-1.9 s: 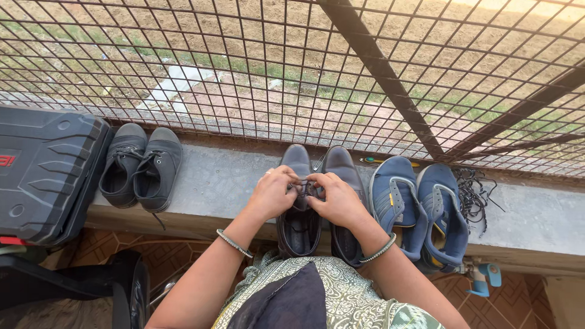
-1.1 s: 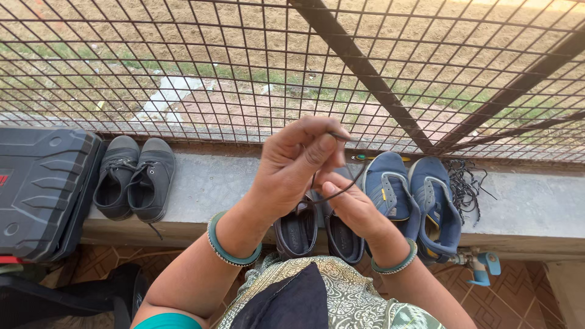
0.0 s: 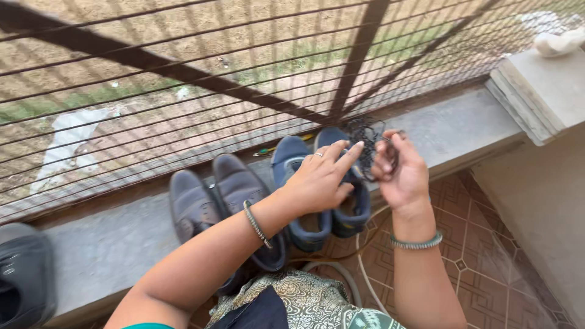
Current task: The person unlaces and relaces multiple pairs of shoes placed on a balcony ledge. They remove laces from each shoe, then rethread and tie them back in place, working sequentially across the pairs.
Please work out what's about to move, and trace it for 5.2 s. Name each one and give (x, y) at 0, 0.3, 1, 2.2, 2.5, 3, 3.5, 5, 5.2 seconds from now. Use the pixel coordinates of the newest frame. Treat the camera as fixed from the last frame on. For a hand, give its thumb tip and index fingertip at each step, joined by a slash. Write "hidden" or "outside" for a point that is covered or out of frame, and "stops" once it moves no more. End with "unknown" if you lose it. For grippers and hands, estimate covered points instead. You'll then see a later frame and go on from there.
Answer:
dark brown leather shoe: (196, 218) (196, 218) (196, 218) (196, 218) (196, 218) (196, 218) (196, 218) (161, 242) (155, 241)
thin dark shoelace: (377, 154) (381, 143) (380, 136) (185, 138) (93, 202) (138, 260) (132, 245) (126, 220) (121, 221)
left hand: (349, 189)/(356, 145) (359, 160)/(366, 144) (378, 136)/(375, 133) (83, 106)/(134, 107) outside (135, 199)/(143, 195) (144, 205)/(148, 197) (146, 256)/(133, 229) (140, 263)/(131, 233)
right hand: (399, 137)/(391, 137) (393, 116)/(386, 119) (391, 139)/(384, 132) (209, 182)/(212, 206) (160, 253)/(156, 279) (152, 307)/(167, 306) (109, 300)/(117, 265) (122, 308)/(105, 294) (121, 312)/(104, 305)

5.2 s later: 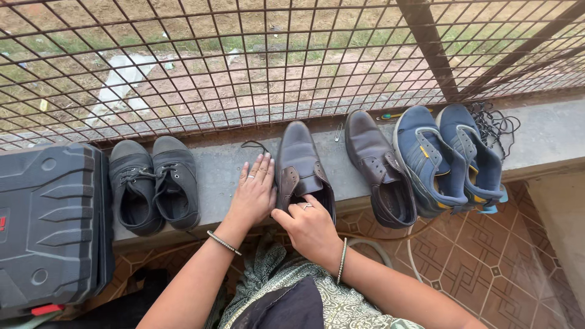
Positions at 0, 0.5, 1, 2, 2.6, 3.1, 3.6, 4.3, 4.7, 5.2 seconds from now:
dark brown leather shoe: (303, 172) (319, 169) stops
thin dark shoelace: hidden hidden hidden outside outside (436, 136) (353, 142) (419, 139) (465, 137) (465, 137)
bunch of black speckled shoelaces: (495, 126) (495, 126) (495, 126) (495, 126) (495, 126) (495, 126) (495, 126) (495, 126) (495, 126) (507, 133)
left hand: (273, 190)/(270, 161) (265, 187)/(265, 165) (513, 157)/(509, 148) outside outside (407, 90)/(408, 89) (351, 105)/(347, 106) (363, 145)/(369, 129) (490, 145)/(485, 141) (522, 129)/(534, 94)
right hand: (287, 222)/(276, 212) (314, 230)/(313, 198) (534, 152)/(538, 145) outside (567, 133)/(571, 87) (409, 160)/(386, 168) (346, 189)/(340, 162) (361, 170)/(361, 144) (509, 144)/(502, 137) (523, 114)/(524, 111)

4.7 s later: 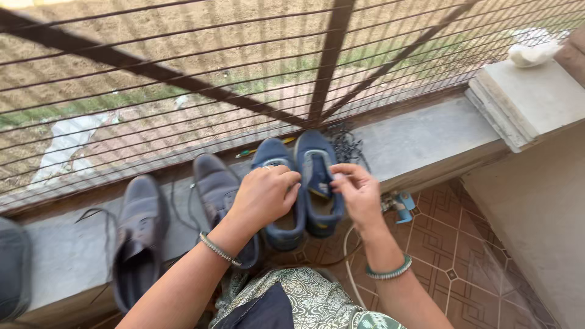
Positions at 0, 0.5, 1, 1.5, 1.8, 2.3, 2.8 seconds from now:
bunch of black speckled shoelaces: (347, 148) (347, 159) (352, 159) (355, 140) (346, 142) (320, 137) (342, 150)
left hand: (297, 186)/(297, 182) (352, 155)/(350, 120) (348, 133)/(350, 130) (342, 108)/(348, 104) (347, 102)/(344, 113) (260, 113)/(274, 135) (255, 128)/(254, 149)
right hand: (336, 175)/(332, 168) (353, 138)/(357, 134) (528, 40)/(503, 49) (430, 90)/(453, 68) (349, 116)/(325, 108) (333, 112)/(327, 127) (345, 119)/(344, 130)

